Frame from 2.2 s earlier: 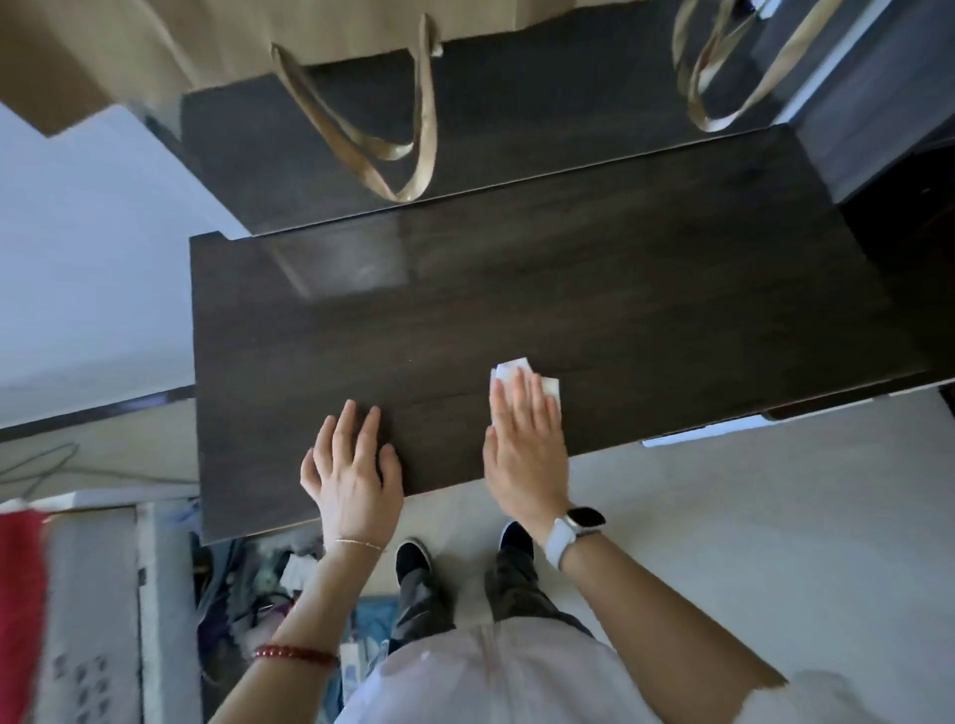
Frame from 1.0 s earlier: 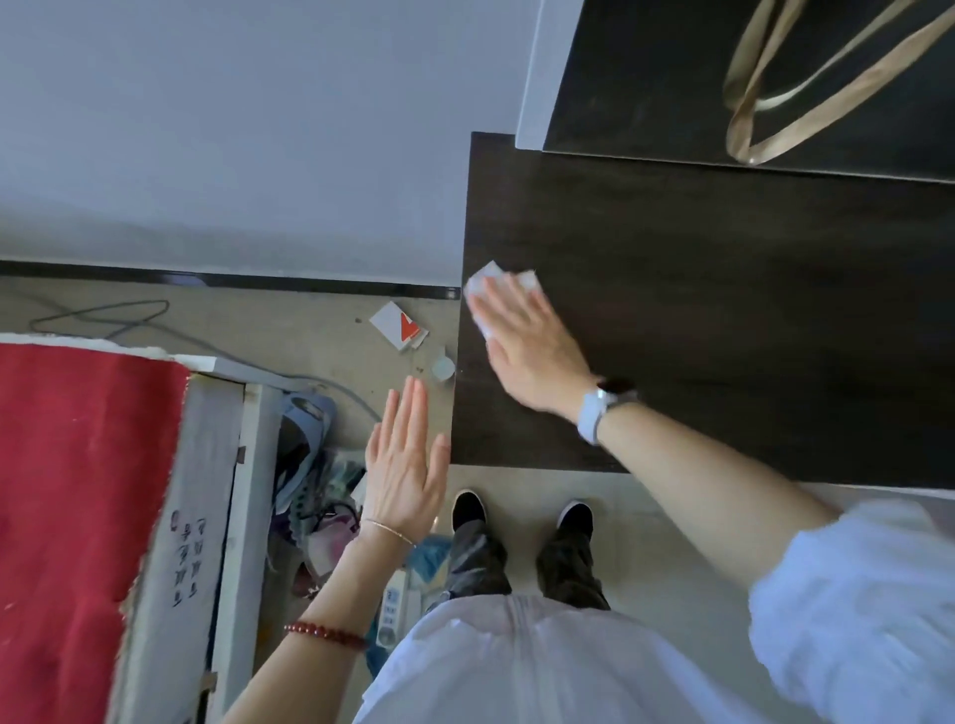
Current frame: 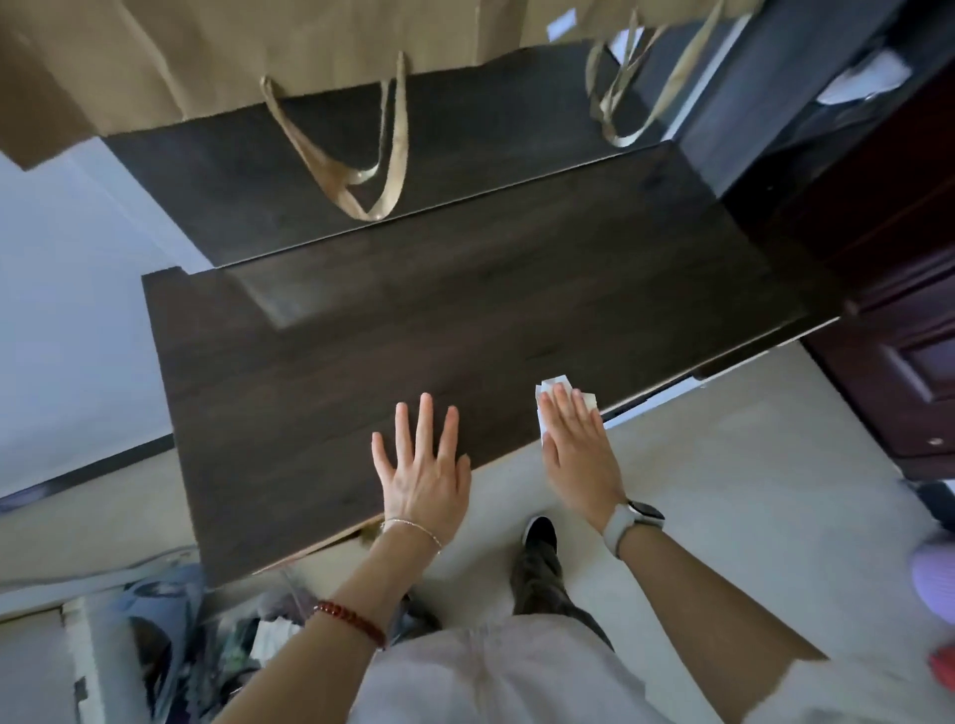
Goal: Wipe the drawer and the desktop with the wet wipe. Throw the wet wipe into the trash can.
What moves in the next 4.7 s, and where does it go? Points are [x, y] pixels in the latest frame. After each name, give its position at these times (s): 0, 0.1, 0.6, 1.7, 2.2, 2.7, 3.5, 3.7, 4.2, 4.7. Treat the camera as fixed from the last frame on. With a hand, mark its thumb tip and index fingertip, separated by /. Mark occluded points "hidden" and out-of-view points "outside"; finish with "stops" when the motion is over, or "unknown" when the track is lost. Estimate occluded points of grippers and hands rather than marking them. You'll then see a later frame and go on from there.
white wet wipe: [563, 403] [595, 384] [768, 270] [708, 212] [674, 332] [766, 432] outside outside outside hidden
left hand: [466, 450]/[451, 403] [506, 426]/[493, 379] [683, 313]/[673, 278] [690, 302]/[675, 269] [629, 373]/[601, 352] [709, 403]/[666, 385] outside outside outside outside
right hand: [547, 431]/[543, 397] [580, 409]/[576, 378] [745, 284]/[751, 255] [695, 233]/[692, 200] [674, 366]/[649, 326] [773, 427]/[769, 415] outside outside outside outside

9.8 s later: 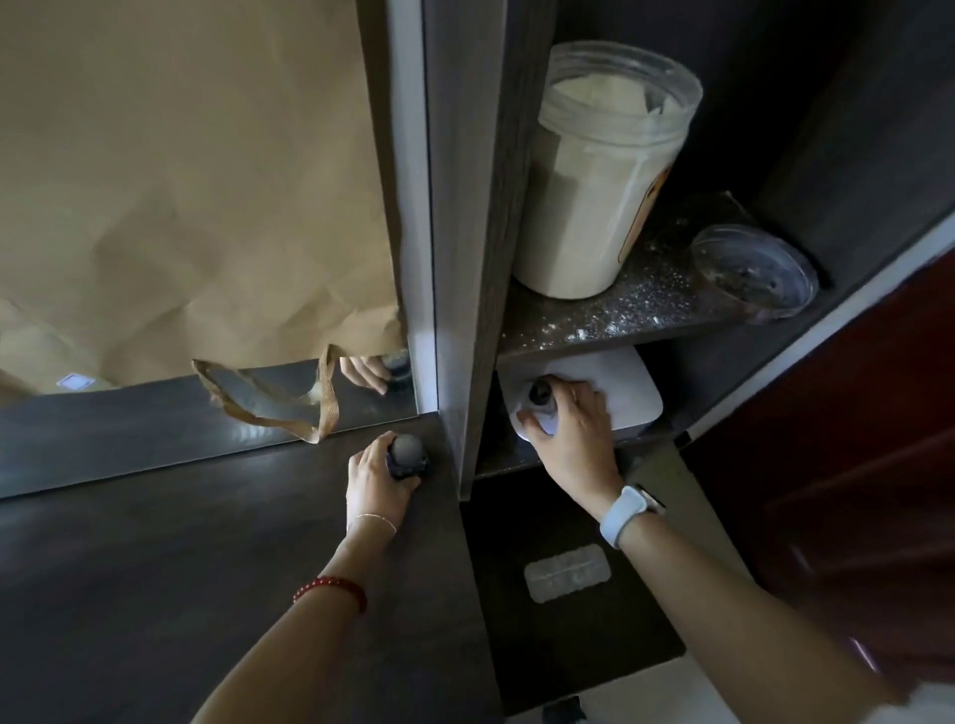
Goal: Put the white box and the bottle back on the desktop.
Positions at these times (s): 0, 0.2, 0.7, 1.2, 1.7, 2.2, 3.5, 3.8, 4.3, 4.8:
white box with gold clasp: [589, 391] [589, 391] [589, 391] [576, 392] [618, 510] outside outside outside outside [108, 664]
dark perfume bottle with round grey cap: [406, 457] [412, 445] stops
small clear bottle with black cap: [539, 400] [540, 406] [561, 414] [643, 394] [712, 519] outside outside outside stops
left hand: [415, 480]/[391, 435] [417, 472]/[398, 424] [440, 484]/[431, 462] [559, 419]/[492, 406] [629, 568]/[542, 530] outside outside outside outside outside
right hand: [521, 418]/[540, 387] [526, 421]/[543, 390] [547, 432]/[562, 402] [631, 392]/[642, 392] [692, 527]/[702, 506] outside outside outside outside [157, 646]/[210, 591]

